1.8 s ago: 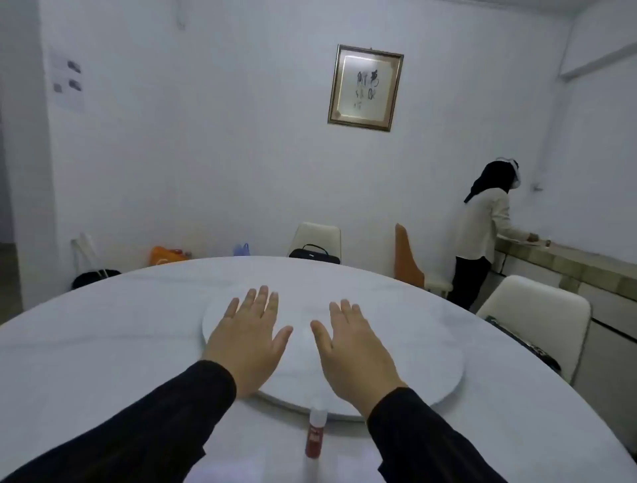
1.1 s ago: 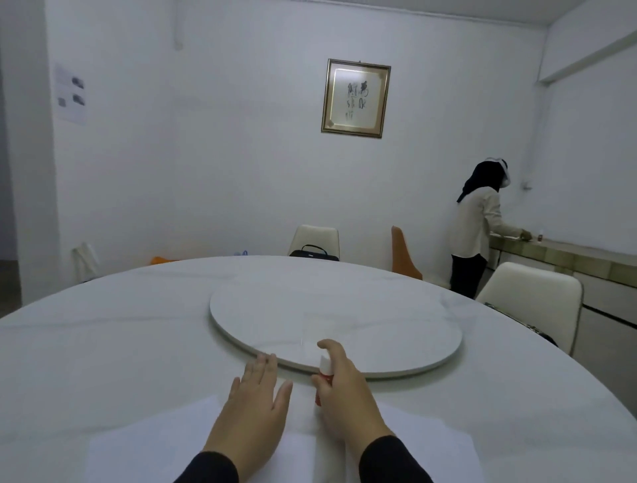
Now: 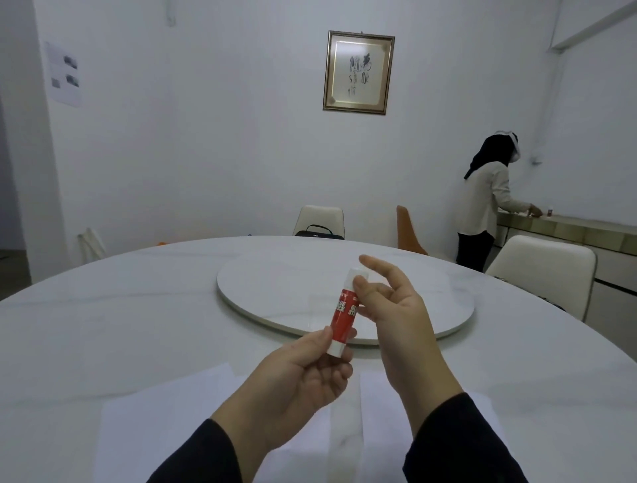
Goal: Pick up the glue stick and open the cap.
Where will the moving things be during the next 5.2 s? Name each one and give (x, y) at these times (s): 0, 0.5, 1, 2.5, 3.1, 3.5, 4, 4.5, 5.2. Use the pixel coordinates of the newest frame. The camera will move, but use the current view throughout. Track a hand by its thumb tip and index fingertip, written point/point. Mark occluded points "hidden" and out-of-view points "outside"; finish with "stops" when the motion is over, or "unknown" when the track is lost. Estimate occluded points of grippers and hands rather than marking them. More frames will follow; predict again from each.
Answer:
red and white glue stick: (344, 315) (341, 326) (329, 321) (307, 302) (309, 302) (309, 300) (306, 300) (309, 300) (332, 317)
small white glue stick cap: (355, 279) (352, 288) (381, 274) hidden hidden hidden hidden hidden hidden
left hand: (333, 329)/(361, 340) (331, 340)/(359, 342) (319, 324)/(348, 327) (315, 313)/(324, 303) (316, 310)/(333, 311) (314, 309)/(334, 311) (311, 308)/(327, 305) (315, 311)/(326, 303) (337, 332)/(339, 311)
right hand: (354, 273)/(353, 260) (351, 281)/(353, 267) (382, 272)/(385, 261) (324, 325)/(300, 343) (326, 322)/(306, 361) (315, 326)/(302, 358) (310, 331)/(305, 353) (314, 327)/(308, 349) (347, 320)/(323, 320)

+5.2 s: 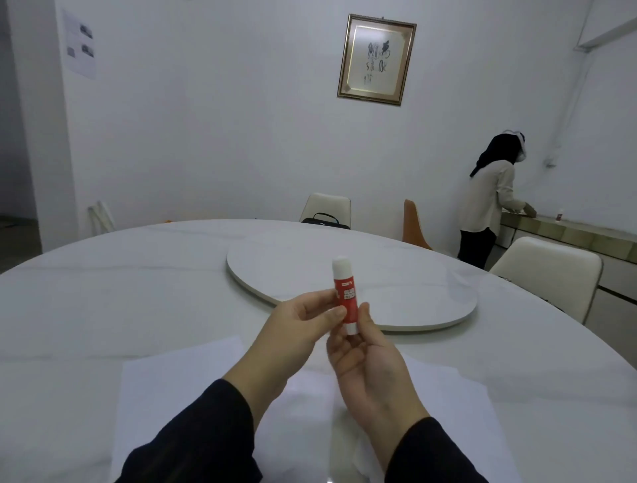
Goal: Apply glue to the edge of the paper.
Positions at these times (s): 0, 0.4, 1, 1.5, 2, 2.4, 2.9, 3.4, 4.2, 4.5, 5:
red and white glue stick: (345, 296) (385, 292) (383, 298) (353, 323) (318, 339) (315, 358) (318, 450) (402, 381) (305, 334) (312, 355) (368, 346)
white paper sheet: (189, 388) (213, 432) (209, 429) (234, 449) (256, 448) (255, 452) (249, 459) (235, 446) (228, 428) (227, 432) (226, 439)
white paper sheet: hidden outside outside outside outside outside outside outside (52, 474) stops
left hand: (348, 312)/(349, 293) (250, 371)/(219, 331) (236, 350)/(245, 306) (272, 379)/(279, 354) (280, 382)/(295, 351) (280, 381)/(293, 351) (281, 383)/(294, 353) (255, 401)/(277, 369) (291, 400)/(294, 356) (282, 390)/(293, 355) (290, 407)/(301, 368)
right hand: (358, 300)/(335, 299) (396, 297)/(377, 300) (397, 301)/(382, 305) (374, 310)/(361, 314) (314, 341)/(313, 342) (311, 361)/(310, 362) (311, 445)/(312, 442) (400, 370)/(394, 374) (306, 339)/(301, 333) (316, 356)/(309, 344) (368, 352)/(366, 341)

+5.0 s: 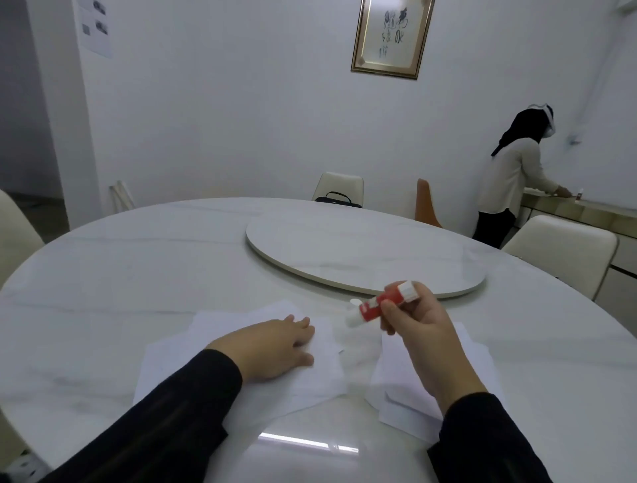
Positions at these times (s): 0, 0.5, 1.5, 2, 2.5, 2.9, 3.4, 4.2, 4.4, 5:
red and white glue stick: (381, 304) (392, 300) (324, 316) (383, 372) (416, 307) (336, 291) (333, 317) (386, 265) (366, 295) (361, 305)
white paper sheet: (264, 368) (285, 370) (289, 382) (288, 383) (272, 380) (270, 376) (273, 372) (269, 371) (269, 370) (279, 377)
white paper sheet: (413, 378) (413, 378) (413, 378) (413, 378) (413, 378) (413, 378) (413, 378) (413, 378) (413, 378) (449, 374)
left hand: (311, 356)/(319, 327) (298, 354)/(306, 323) (308, 370)/(306, 319) (315, 371)/(309, 321) (298, 361)/(313, 332) (306, 371)/(319, 334) (314, 372)/(320, 331) (311, 374)/(334, 340) (315, 373)/(335, 340) (322, 380)/(344, 345)
right hand: (381, 309)/(380, 299) (390, 295)/(395, 288) (338, 318)/(323, 306) (380, 377)/(373, 355) (409, 303)/(421, 294) (336, 296)/(335, 280) (340, 321)/(330, 309) (380, 279)/(393, 256) (358, 309)/(366, 294) (411, 352)/(411, 305)

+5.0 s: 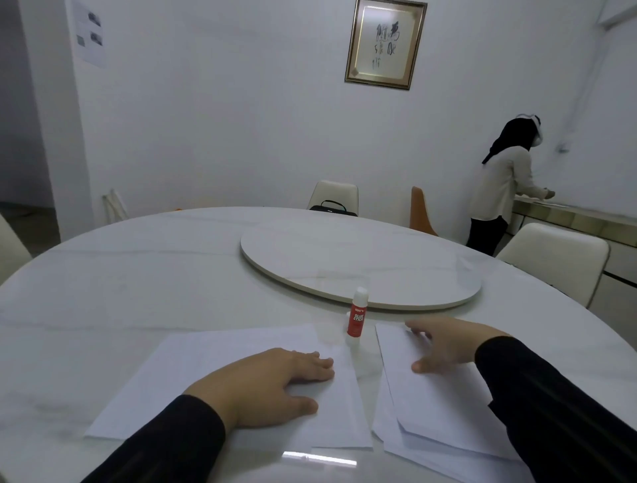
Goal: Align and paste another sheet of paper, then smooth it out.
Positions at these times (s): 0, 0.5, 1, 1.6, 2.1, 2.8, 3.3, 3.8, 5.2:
white paper sheet: (274, 398) (270, 433) (270, 433) (270, 433) (270, 433) (270, 433) hidden hidden hidden
white paper sheet: (448, 390) (450, 369) (318, 351) (277, 379) (277, 391) (269, 396) stops
left hand: (318, 399)/(341, 362) (299, 320)/(314, 301) (283, 336)/(285, 318) (207, 361)/(196, 365) (204, 371)/(195, 374) (202, 380)/(197, 380) (203, 374)/(200, 359) (282, 374)/(281, 333) (270, 377)/(245, 329)
right hand: (409, 367)/(408, 317) (429, 335)/(448, 321) (353, 299)/(353, 291) (341, 360)/(352, 353) (338, 369)/(351, 363) (335, 378)/(348, 365) (335, 377)/(356, 352) (278, 378)/(298, 335) (293, 379)/(337, 342)

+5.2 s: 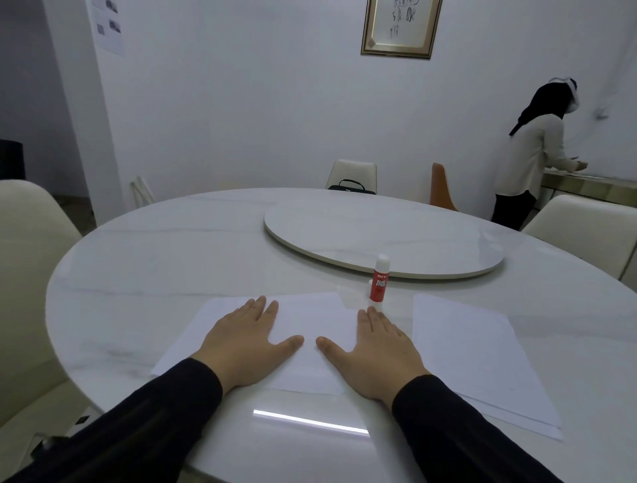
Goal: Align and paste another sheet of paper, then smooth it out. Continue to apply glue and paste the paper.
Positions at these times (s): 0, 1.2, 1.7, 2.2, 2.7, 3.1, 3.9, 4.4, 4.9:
red and white glue stick: (379, 283) (379, 283) (379, 283) (379, 283) (372, 276) (372, 267) (375, 292) (399, 345) (447, 296)
white paper sheet: hidden (351, 346) (488, 230) (415, 261) (424, 264) stops
white paper sheet: (304, 347) (351, 341) (489, 228) (415, 259) (424, 263) stops
white paper sheet: hidden hidden (292, 329) (296, 328) (312, 333) (318, 338) (300, 337) (294, 335) (326, 366)
white paper sheet: (184, 341) (184, 341) (184, 341) (184, 341) (184, 341) (311, 388) (237, 326) stops
left hand: (300, 333)/(275, 294) (266, 312)/(264, 288) (279, 317)/(267, 288) (281, 315)/(268, 285) (309, 329)/(303, 294) (315, 332)/(315, 290) (347, 324)/(350, 300) (345, 327)/(350, 301) (338, 354)/(340, 315)
right hand: (322, 335)/(360, 305) (404, 318)/(401, 318) (517, 262)/(521, 248) (434, 277)/(436, 277) (359, 299)/(377, 282) (367, 273)/(374, 268) (370, 298)/(366, 293) (386, 340)/(385, 335) (439, 299)/(434, 296)

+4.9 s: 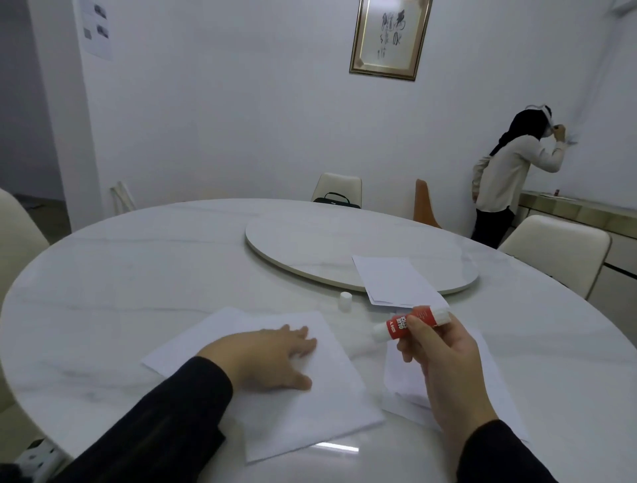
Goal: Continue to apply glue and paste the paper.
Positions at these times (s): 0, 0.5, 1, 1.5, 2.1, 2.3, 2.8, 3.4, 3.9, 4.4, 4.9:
red and white glue stick: (410, 323) (333, 296) (347, 294) (347, 345) (442, 341) (441, 342) (440, 327) (349, 309) (370, 356) (446, 320) (379, 300)
white paper sheet: (299, 386) (299, 391) (301, 390) (299, 392) (304, 402) (279, 392) (294, 366) (287, 363) (282, 366) (299, 376) (298, 375)
white paper sheet: (194, 344) (194, 344) (194, 344) (194, 344) (194, 344) (211, 333) (220, 331) stops
left hand: (310, 374)/(315, 333) (322, 349)/(321, 316) (322, 350)/(321, 316) (320, 351)/(320, 317) (321, 350)/(296, 334) (312, 365)/(316, 334) (328, 343)/(334, 316) (340, 366)/(332, 324) (339, 368)/(332, 325) (327, 354)/(301, 336) (329, 348)/(323, 315)
right hand: (410, 319)/(406, 317) (334, 298)/(333, 297) (348, 296)/(347, 293) (344, 345)/(342, 336) (446, 331)/(430, 329) (448, 335)/(431, 328) (431, 318)/(430, 315) (350, 315)/(343, 313) (364, 353)/(359, 343) (446, 310)/(438, 306) (371, 298)/(373, 293)

